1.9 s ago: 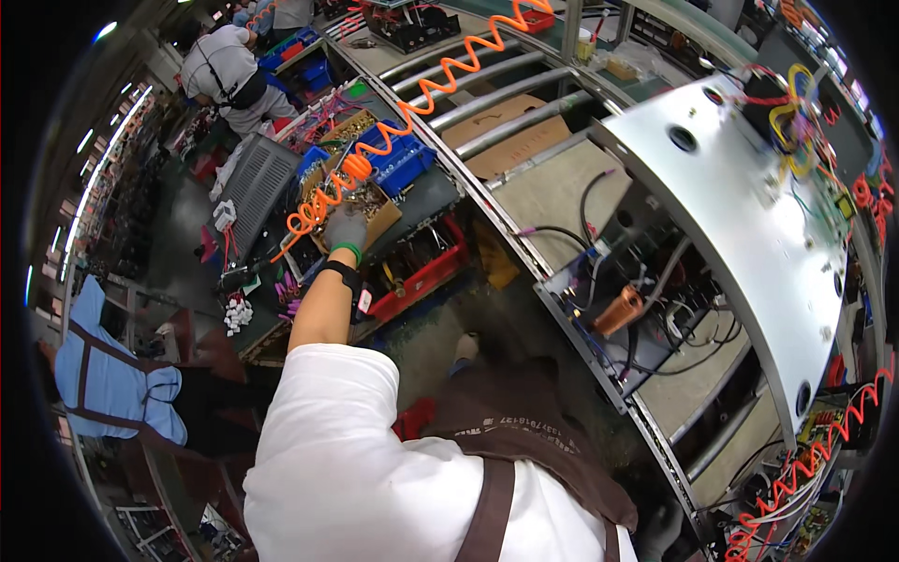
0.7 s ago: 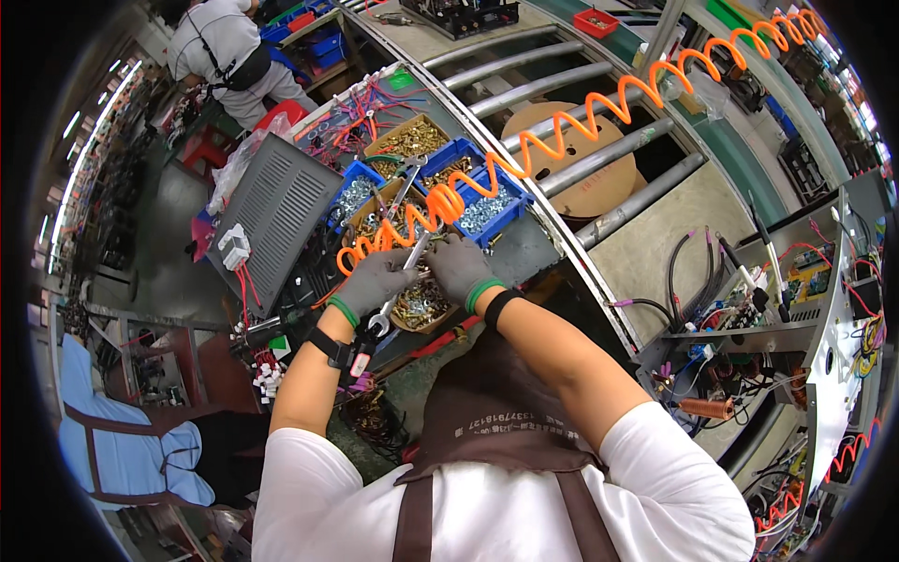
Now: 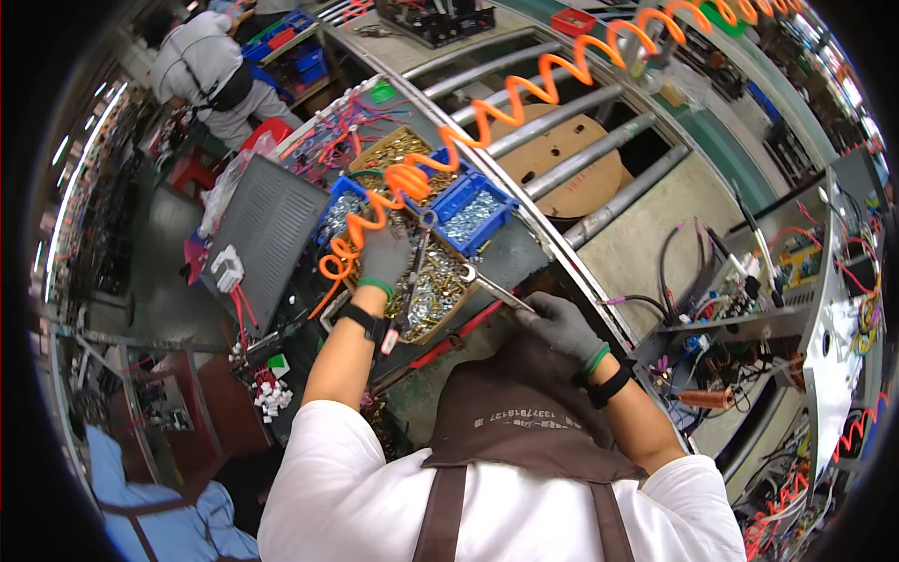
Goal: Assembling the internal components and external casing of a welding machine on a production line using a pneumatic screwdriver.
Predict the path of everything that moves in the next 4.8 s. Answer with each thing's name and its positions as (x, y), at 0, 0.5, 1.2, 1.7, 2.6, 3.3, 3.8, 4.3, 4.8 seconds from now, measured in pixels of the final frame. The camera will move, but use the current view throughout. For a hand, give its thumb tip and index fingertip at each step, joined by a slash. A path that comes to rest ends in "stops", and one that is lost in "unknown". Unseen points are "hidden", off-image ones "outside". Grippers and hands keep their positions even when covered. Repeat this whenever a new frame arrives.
slim silver combination wrench: (503, 292) (575, 296) (640, 396) (659, 413) (675, 398) (673, 400) stops
short silver open-end wrench: (407, 205) (443, 201) (665, 381) (635, 366) (661, 361) (674, 380) hidden hidden hidden
left hand: (401, 229)/(381, 209) (446, 218)/(447, 233) (652, 392)/(651, 385) (610, 373)/(623, 338) (639, 356)/(642, 350) (643, 359)/(647, 351) (637, 354)/(639, 344) (628, 354)/(636, 340) (628, 354)/(635, 339)
right hand: (519, 314)/(519, 310) (571, 329)/(559, 330) (630, 422)/(626, 399) (655, 444)/(657, 429) (684, 417)/(684, 411) (675, 413)/(678, 410) (676, 420)/(676, 416) stops

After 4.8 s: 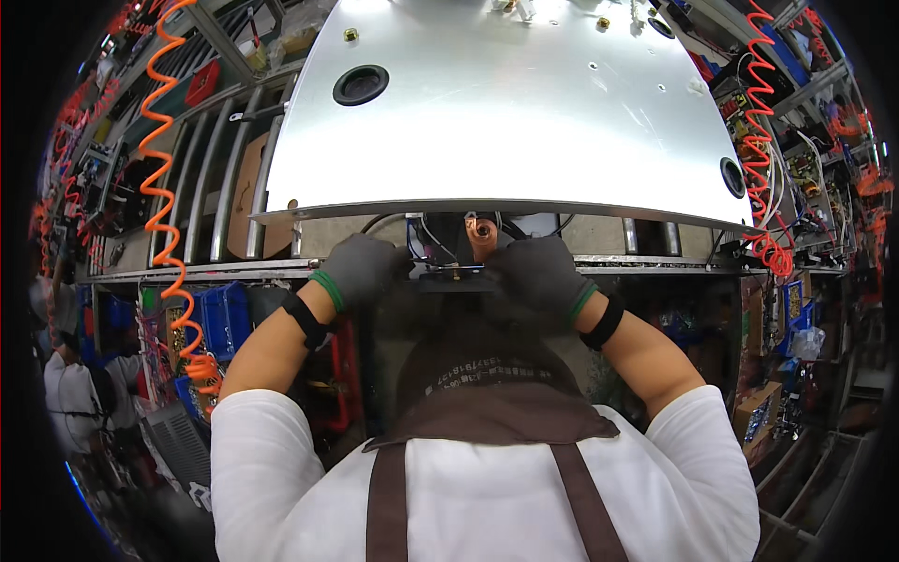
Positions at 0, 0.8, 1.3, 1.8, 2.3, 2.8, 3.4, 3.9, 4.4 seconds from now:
large silver combination wrench: hidden hidden hidden hidden hidden hidden hidden (258, 401) (308, 409)
slim silver combination wrench: (475, 268) (476, 270) (474, 269) (477, 266) (484, 268) (317, 322) (260, 367) (249, 379) (234, 380)
short silver open-end wrench: hidden (407, 262) (413, 262) (418, 263) (361, 300) (312, 333) (257, 374) (246, 383) (232, 384)
left hand: (397, 285)/(395, 265) (392, 272)/(390, 267) (396, 272)/(395, 266) (398, 272)/(400, 263) (389, 280)/(389, 267) (322, 318)/(332, 313) (252, 381)/(238, 380) (237, 387)/(234, 377) (261, 367)/(274, 363)
right hand: (506, 284)/(504, 276) (512, 281)/(512, 278) (492, 275)/(497, 270) (500, 280)/(502, 271) (513, 269)/(519, 267) (351, 329)/(360, 332) (283, 383)/(278, 368) (262, 387)/(256, 371) (472, 312)/(466, 298)

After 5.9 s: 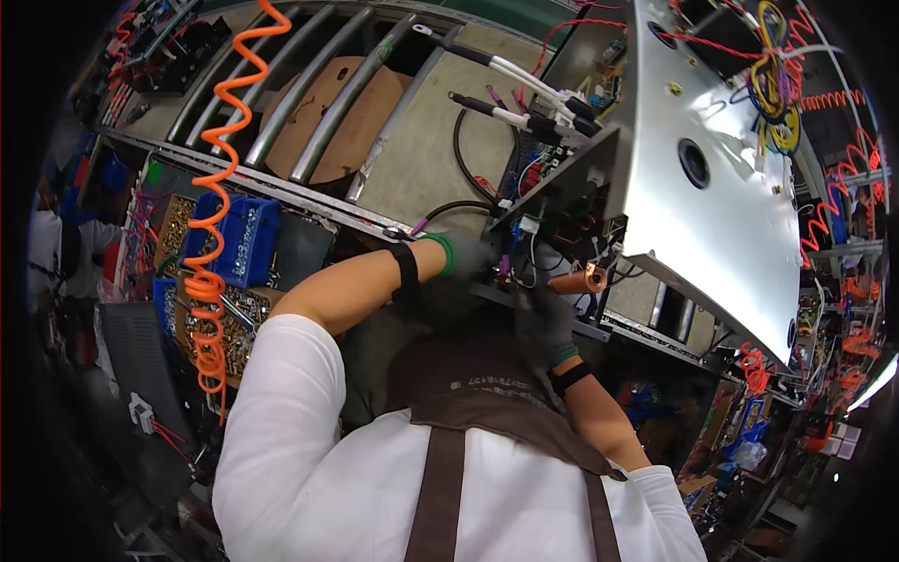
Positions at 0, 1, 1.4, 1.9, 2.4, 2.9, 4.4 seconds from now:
left hand: (474, 293)/(489, 269) (480, 281)/(488, 270) (468, 273)/(472, 264) (471, 272)/(468, 264) (470, 274)/(459, 262) (471, 270)/(463, 261) (471, 278)/(473, 264)
right hand: (519, 291)/(526, 282) (517, 292)/(521, 287) (514, 292)/(517, 289) (511, 291)/(516, 281) (558, 321)/(570, 306) (559, 316)/(568, 303) (560, 311)/(573, 305)

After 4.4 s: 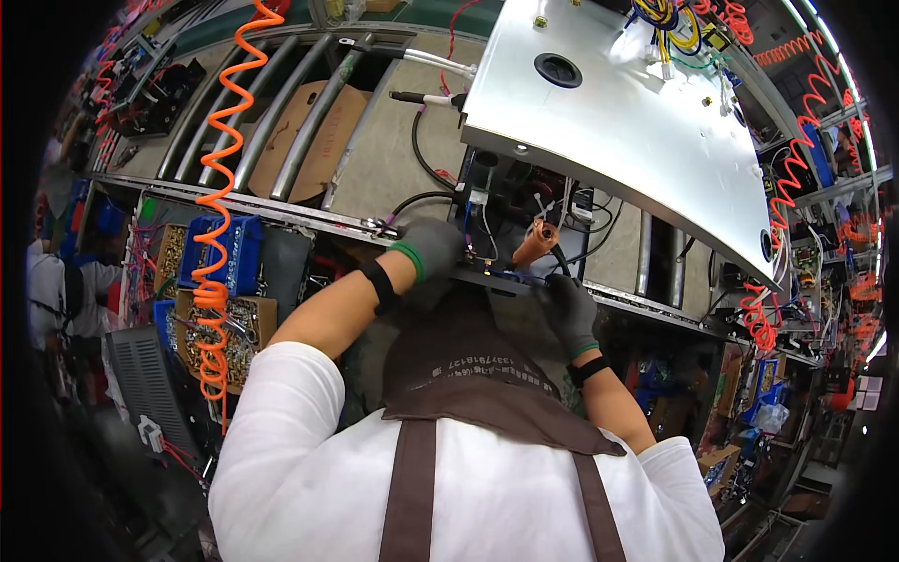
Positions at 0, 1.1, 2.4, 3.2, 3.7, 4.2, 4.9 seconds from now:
welding machine chassis with silver top plate: (590, 148) (590, 148) (594, 159) (611, 163) (592, 200) (605, 190) (542, 143)
large silver combination wrench: (400, 233) (327, 289) hidden (221, 327) stops
left hand: (443, 266)/(445, 253) (380, 252)/(384, 243) (457, 178)/(454, 169) (437, 258)/(440, 247) (423, 303)/(419, 292) (489, 305)/(478, 287) (473, 289)/(459, 286)
right hand: (538, 289)/(551, 281) (544, 302)/(548, 290) (557, 321)/(568, 299) (539, 285)/(536, 277) (524, 329)/(525, 319) (592, 256)/(594, 252) (558, 241)/(561, 227)

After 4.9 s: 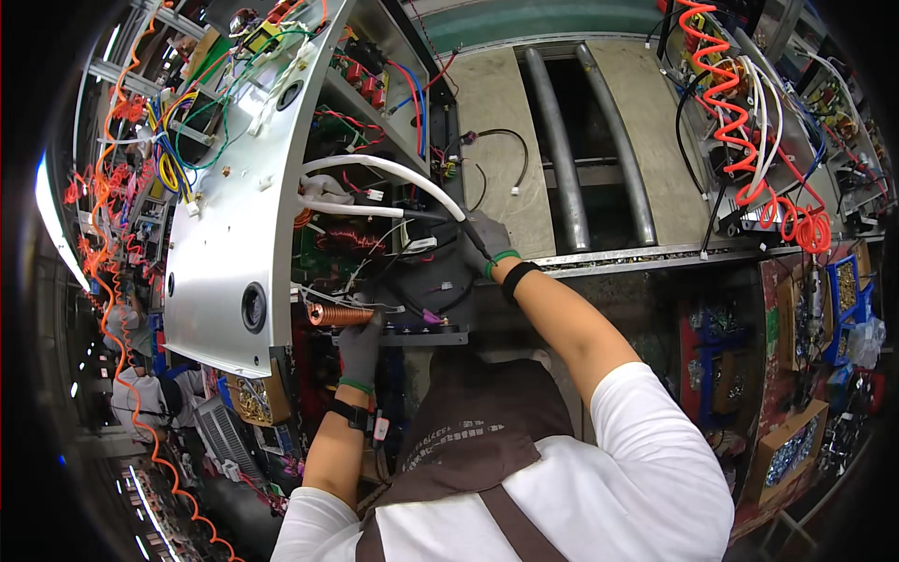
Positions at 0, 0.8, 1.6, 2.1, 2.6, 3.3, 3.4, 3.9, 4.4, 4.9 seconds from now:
welding machine chassis with silver top plate: (302, 197) (308, 247) (312, 232) (292, 236) stops
gray vented metal panel: (225, 436) (225, 436) (225, 436) (225, 436) (225, 436) (230, 441) (231, 443) (222, 439) (214, 392) (242, 407)
white switch with red wires: (231, 471) (231, 471) (231, 471) (231, 471) (231, 471) (233, 470) (228, 470) (216, 508) (224, 456) (221, 425)
left hand: (378, 313)/(376, 313) (395, 351)/(400, 350) (410, 357)/(413, 352) (338, 401)/(338, 395) (262, 468)/(261, 473) (246, 471)/(250, 471) (238, 477)/(241, 474) (226, 521)/(228, 515) (238, 463)/(229, 459) (243, 434)/(234, 424)
right hand: (457, 234)/(461, 218) (441, 157)/(444, 141) (461, 292)/(459, 279) (429, 332)/(416, 315) (310, 383)/(306, 379) (259, 438)/(265, 441) (259, 434)/(263, 438) (224, 427)/(224, 429) (207, 374)/(210, 378) (280, 391)/(280, 395)

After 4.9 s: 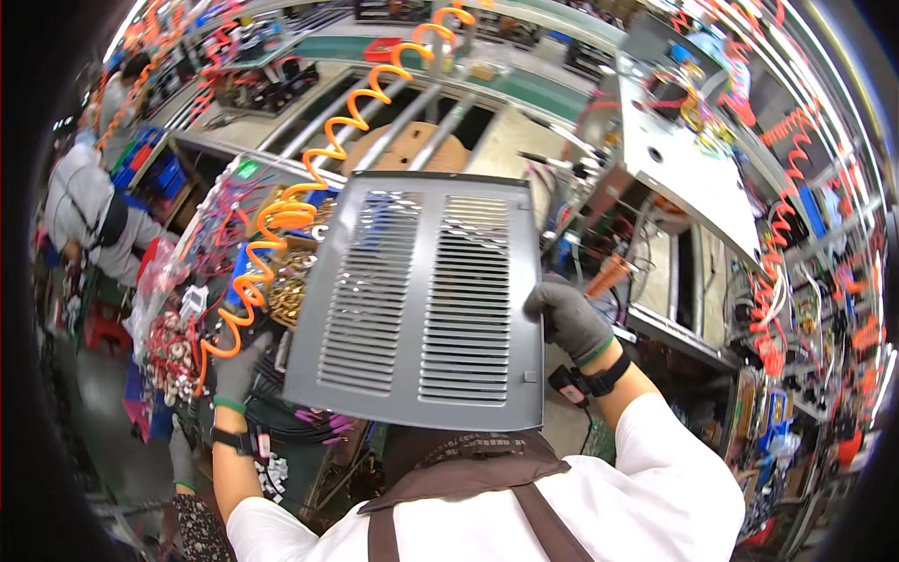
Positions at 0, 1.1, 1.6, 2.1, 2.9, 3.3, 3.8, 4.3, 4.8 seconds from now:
gray vented metal panel: (419, 299) (579, 414) (574, 398) (581, 395) (577, 384) (595, 392) (593, 388) (621, 283) (638, 266)
left hand: (258, 335)/(242, 313) (501, 310)/(504, 309) (493, 306)/(497, 304) (495, 307)/(496, 302) (495, 292)/(496, 289) (509, 313)/(509, 309) (510, 314)/(505, 311) (520, 269)/(529, 269) (527, 268)/(539, 271)
right hand: (528, 306)/(524, 310) (655, 412)/(647, 409) (652, 402)/(643, 401) (658, 395)/(651, 395) (664, 378)/(650, 378) (656, 400)/(645, 403) (658, 392)/(646, 390) (687, 317)/(666, 336) (692, 319)/(681, 315)

